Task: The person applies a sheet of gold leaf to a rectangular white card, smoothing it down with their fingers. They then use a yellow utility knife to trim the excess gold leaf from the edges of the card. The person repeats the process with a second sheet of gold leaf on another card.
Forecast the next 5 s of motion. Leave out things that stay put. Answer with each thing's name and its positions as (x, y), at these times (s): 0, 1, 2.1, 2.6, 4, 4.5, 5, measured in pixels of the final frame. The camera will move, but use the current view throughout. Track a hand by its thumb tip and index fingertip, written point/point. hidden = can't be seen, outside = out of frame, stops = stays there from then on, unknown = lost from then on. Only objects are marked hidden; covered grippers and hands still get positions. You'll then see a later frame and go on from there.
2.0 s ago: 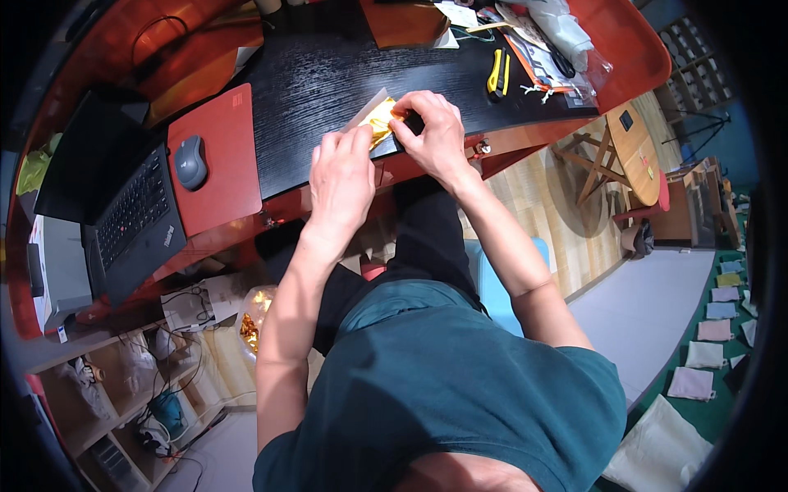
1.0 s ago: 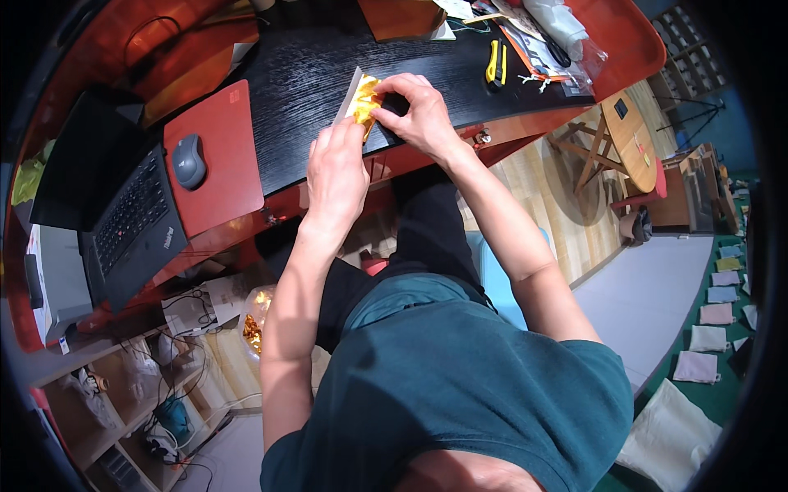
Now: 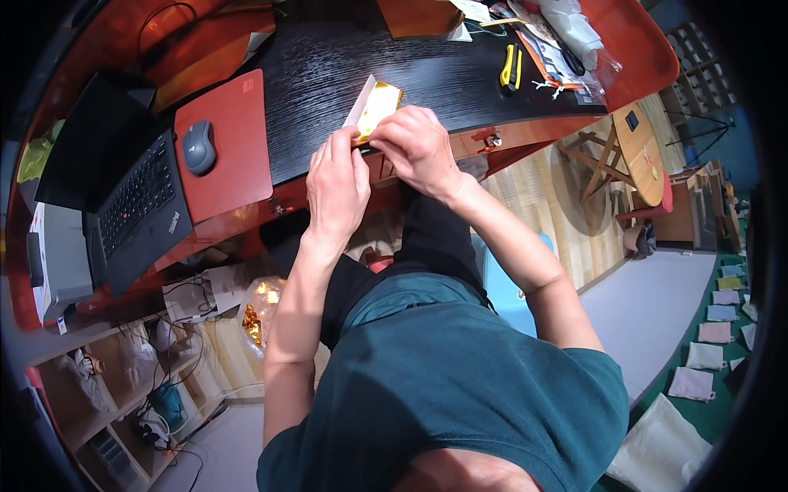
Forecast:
left hand: (354, 152)/(357, 131) (368, 173)/(361, 135) (363, 169)/(355, 138) (362, 140)/(343, 140) (362, 121)/(363, 112) (377, 137)/(369, 129) (382, 124)/(369, 125)
right hand: (378, 145)/(376, 136) (371, 127)/(374, 115) (379, 131)/(380, 120) (404, 144)/(380, 134) (397, 135)/(387, 123) (400, 134)/(403, 124) (399, 122)/(405, 118)

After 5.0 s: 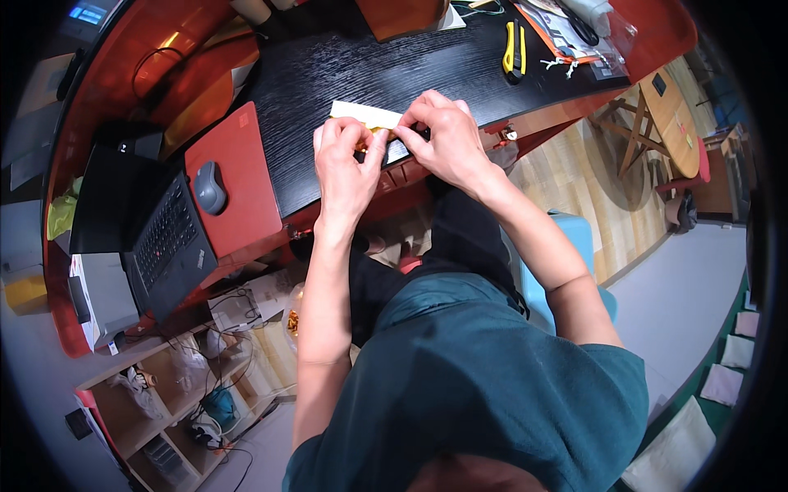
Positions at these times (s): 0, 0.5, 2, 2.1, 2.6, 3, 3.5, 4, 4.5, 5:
small folded gold foil paper: (369, 122) (372, 124) (374, 124) (374, 123) (380, 125) (381, 126) (384, 119) (374, 130) (371, 132) (380, 167)
left hand: (382, 136)/(369, 140) (380, 135)/(365, 142) (381, 138)/(376, 133) (380, 139)/(377, 132) (376, 145)/(381, 126) (375, 144)/(382, 124) (383, 139)/(385, 123) (355, 117)/(355, 94) (342, 146)/(350, 118) (353, 178)/(357, 161)
right hand: (401, 131)/(406, 125) (405, 159)/(395, 135) (407, 156)/(398, 136) (407, 156)/(398, 136) (408, 160)/(392, 144) (423, 150)/(412, 137) (415, 126)/(412, 102) (400, 124)/(388, 111) (391, 152)/(383, 121) (422, 160)/(390, 149)

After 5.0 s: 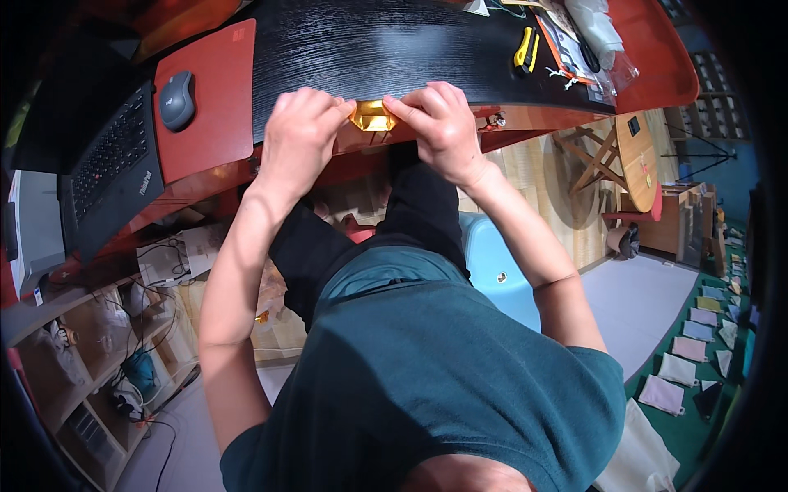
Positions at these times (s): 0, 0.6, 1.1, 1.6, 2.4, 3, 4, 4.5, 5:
small folded gold foil paper: (372, 116) (366, 70) (361, 73) (375, 93) (366, 100) (357, 84) (352, 65) (358, 79) (326, 105)
left hand: (340, 120)/(350, 103) (335, 73)/(332, 67) (355, 122)/(363, 78) (337, 110)/(328, 85) (315, 94)/(323, 86) (329, 96)/(313, 80) (318, 85)/(297, 62) (330, 80)/(328, 73) (297, 105)/(294, 114)
right hand: (415, 121)/(389, 100) (405, 77)/(397, 60) (391, 122)/(381, 72) (411, 90)/(411, 66) (410, 77)/(403, 73) (397, 82)/(399, 69) (390, 71)/(386, 52) (388, 74)/(389, 65) (342, 91)/(343, 80)

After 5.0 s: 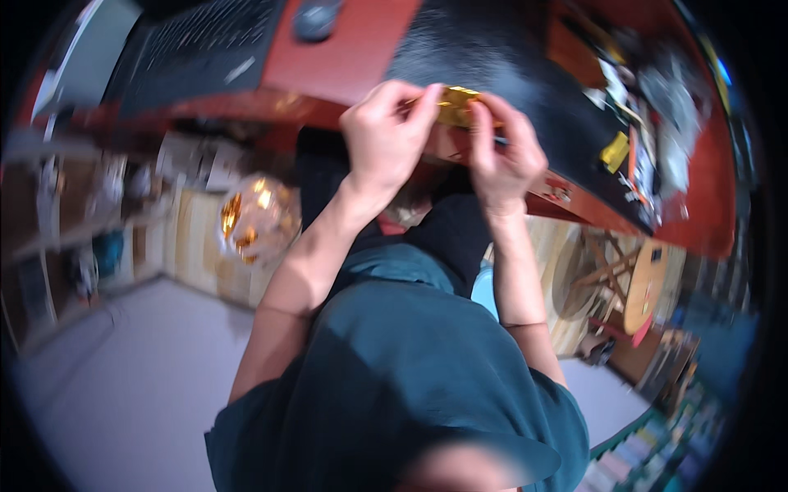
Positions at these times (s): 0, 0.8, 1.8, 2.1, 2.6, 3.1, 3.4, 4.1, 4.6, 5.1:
large gold foil sheet: (571, 52) (571, 52) (571, 52) (575, 51) (526, 74) (523, 101) (530, 105) (540, 103) stops
yellow utility knife: (614, 153) (614, 153) (614, 153) (614, 153) (614, 153) (614, 153) (621, 147) (531, 135) (518, 148) (449, 134)
left hand: (430, 90)/(422, 95) (259, 226)/(259, 226) (284, 163)/(285, 157) (353, 125)/(364, 114) (474, 105)/(522, 74) (495, 127)/(510, 103) (511, 136)/(521, 107) (506, 66)/(518, 93) (522, 89)/(527, 135) (463, 63)/(480, 96)
right hand: (476, 104)/(485, 96) (392, 182)/(394, 170) (551, 129)/(556, 119) (596, 104)/(597, 71) (578, 115)/(567, 97) (596, 133)/(608, 155) (612, 150)/(615, 158) (520, 148)/(492, 140) (519, 143)/(489, 154) (478, 122)/(452, 122)

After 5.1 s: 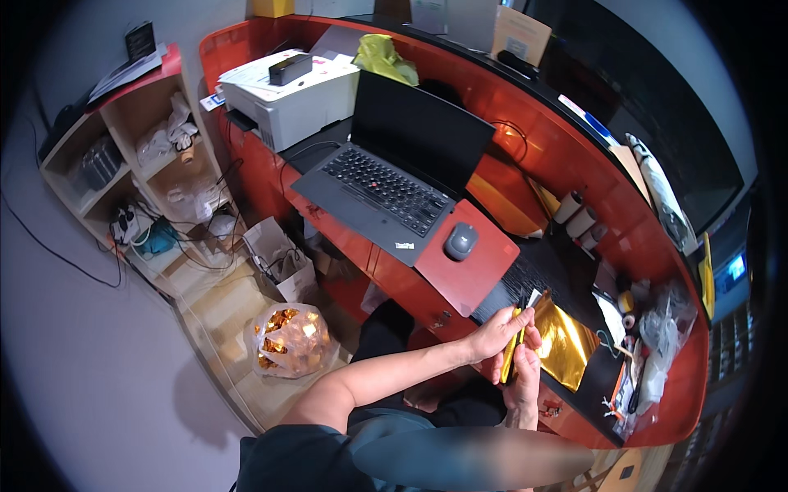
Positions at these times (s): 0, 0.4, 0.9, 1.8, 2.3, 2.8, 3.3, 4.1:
large gold foil sheet: (563, 341) (563, 341) (563, 341) (543, 340) (528, 335) (531, 330) (542, 333) (539, 338)
yellow utility knife: (513, 346) (480, 330) (492, 337) (589, 421) (605, 410) (596, 418) (588, 424) (592, 427)
left hand: (528, 307)/(527, 330) (510, 299)/(519, 330) (497, 333)/(512, 344) (545, 300)/(548, 265) (529, 298)/(535, 291) (530, 294)/(547, 262) (545, 382)/(564, 378) (578, 374)/(590, 351)
right hand: (523, 345)/(506, 342) (505, 335)/(491, 335) (498, 361)/(486, 357) (560, 431)/(561, 430) (581, 411)/(590, 406) (564, 420)/(577, 409) (557, 430)/(571, 414) (584, 425)/(588, 413)

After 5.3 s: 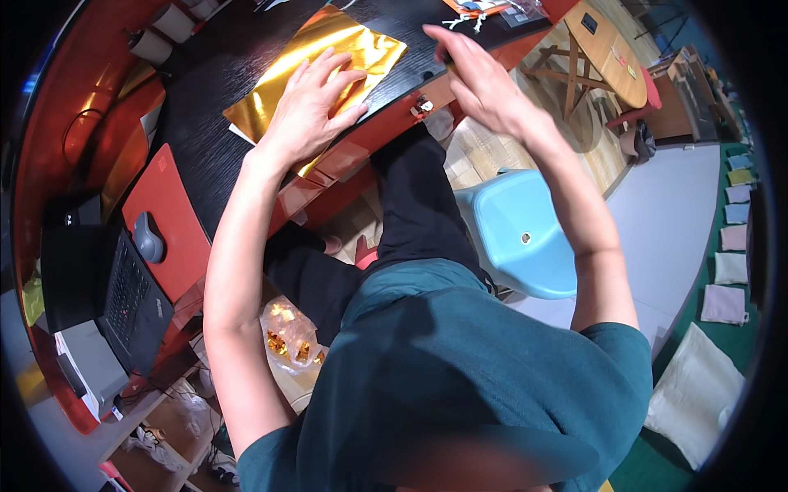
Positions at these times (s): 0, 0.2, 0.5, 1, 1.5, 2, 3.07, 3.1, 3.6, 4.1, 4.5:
large gold foil sheet: (315, 86) (314, 77) (304, 80) (305, 80) (306, 80) (309, 77) (318, 89) (316, 86) (323, 72) (311, 73) (314, 78)
yellow utility knife: (446, 59) (391, 44) (376, 42) (388, 43) (399, 41) (383, 70) (386, 51) (384, 49) (334, 114) (339, 106) (409, 32)
left hand: (361, 106)/(363, 72) (364, 109)/(363, 79) (351, 123)/(358, 102) (352, 121)/(360, 100) (354, 120)/(361, 100) (353, 121)/(361, 99) (314, 86)/(318, 66) (311, 85)/(316, 65) (305, 77)/(317, 56) stops
right hand: (447, 70)/(428, 28) (388, 46)/(356, 18) (370, 52)/(350, 24) (395, 52)/(388, 30) (410, 50)/(395, 28) (390, 78)/(376, 58) (388, 62)/(378, 41) (386, 60)/(377, 39) (349, 119)/(320, 108) (350, 113)/(326, 98) (412, 44)/(404, 25)

